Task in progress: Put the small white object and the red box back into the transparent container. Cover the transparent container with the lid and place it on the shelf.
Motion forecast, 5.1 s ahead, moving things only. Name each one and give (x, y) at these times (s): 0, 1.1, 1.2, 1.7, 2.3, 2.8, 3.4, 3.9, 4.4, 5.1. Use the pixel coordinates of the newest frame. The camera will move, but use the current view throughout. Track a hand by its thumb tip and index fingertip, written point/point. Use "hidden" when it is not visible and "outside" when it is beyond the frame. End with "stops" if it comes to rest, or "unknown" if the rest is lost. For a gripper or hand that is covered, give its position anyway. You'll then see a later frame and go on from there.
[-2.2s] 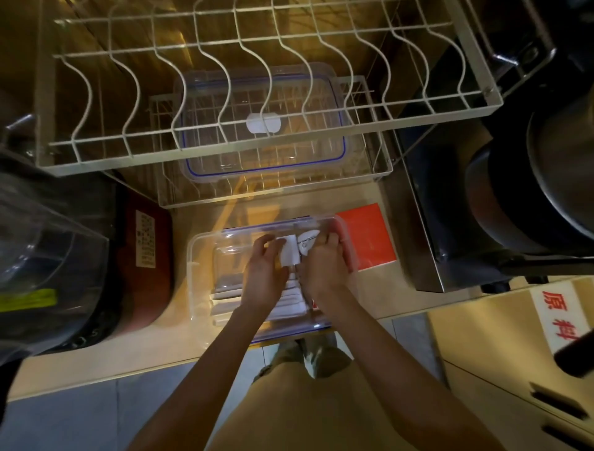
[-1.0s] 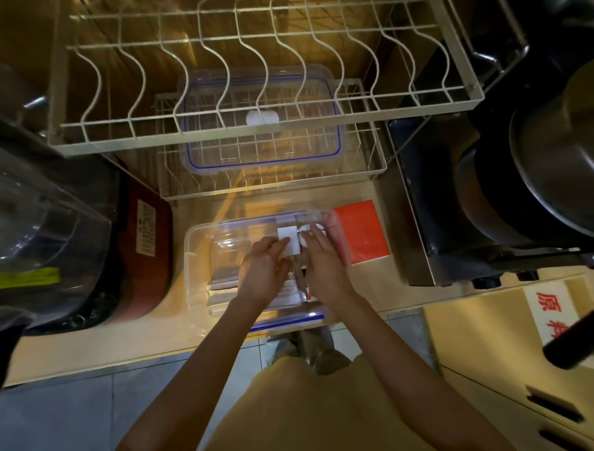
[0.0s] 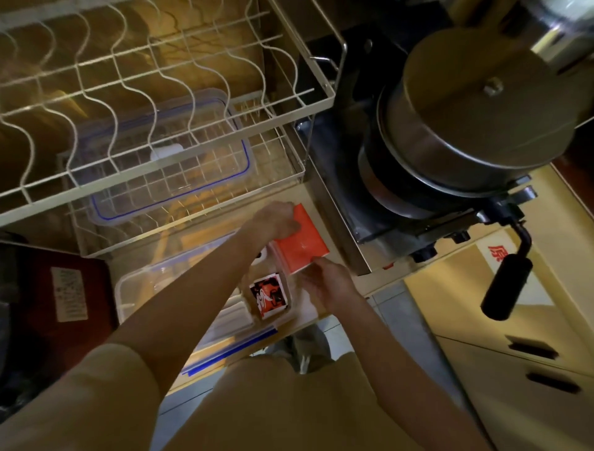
red box: (299, 240) (190, 281) (181, 291) (176, 294) (184, 293) stops
clear lid with blue seal: (167, 154) (167, 154) (167, 154) (167, 154) (167, 154) (167, 154) (167, 157) (189, 191) (210, 251) (210, 291)
left hand: (297, 224)/(289, 215) (167, 296)/(146, 282) (160, 307)/(141, 295) (167, 313)/(118, 298) (175, 312)/(148, 281) (146, 265)/(143, 253) (117, 227)/(109, 205) (101, 263)/(92, 251) (115, 308)/(153, 306) (120, 314)/(117, 309)
right hand: (309, 260)/(303, 261) (214, 277)/(212, 263) (204, 288)/(202, 271) (199, 279)/(201, 281) (207, 281)/(205, 278) (220, 252)/(217, 244) (248, 174)/(242, 182) (285, 228)/(269, 226) (283, 234)/(269, 230) (262, 235)/(265, 216)

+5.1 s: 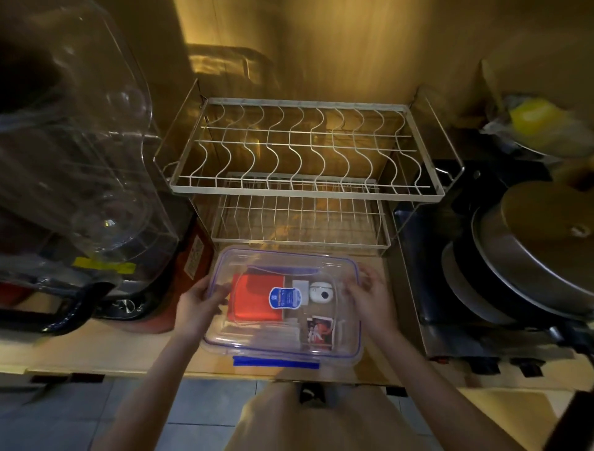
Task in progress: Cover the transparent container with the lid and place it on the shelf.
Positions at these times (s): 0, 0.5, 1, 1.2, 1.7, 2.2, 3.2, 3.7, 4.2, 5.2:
left hand: (229, 282)/(231, 276) (222, 286)/(218, 281) (219, 292)/(213, 286) (220, 291)/(213, 287) (220, 292)/(210, 288) (221, 291)/(209, 287) (222, 289)/(210, 287) (227, 285)/(216, 283) stops
right hand: (346, 274)/(351, 263) (336, 276)/(331, 268) (333, 279)/(332, 265) (332, 278)/(336, 262) (332, 279)/(334, 266) (267, 272)/(289, 269) (260, 316)/(263, 296) (289, 372)/(279, 324) (283, 363)/(283, 335) (324, 301)/(340, 296)

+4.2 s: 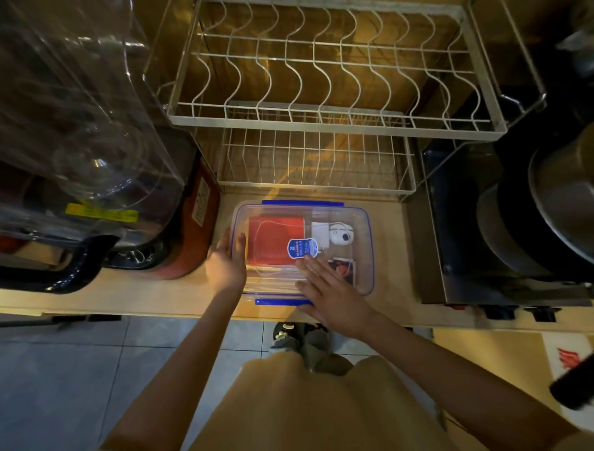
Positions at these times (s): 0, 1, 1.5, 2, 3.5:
small rounded white device: (342, 234) (342, 234) (387, 230) (472, 42) outside
red box: (276, 240) (276, 240) (284, 235) (291, 30) outside
clear lid with blue seal: (303, 248) (302, 248) (327, 238) (374, 16) outside
transparent container with blue latches: (301, 256) (303, 258) (333, 269) (399, 52) outside
left hand: (240, 232)/(227, 229) (240, 231)/(229, 228) (224, 211)/(222, 190) outside outside
right hand: (300, 309)/(300, 282) (344, 250)/(359, 244) (427, 226)/(430, 231) outside/(541, 18) outside

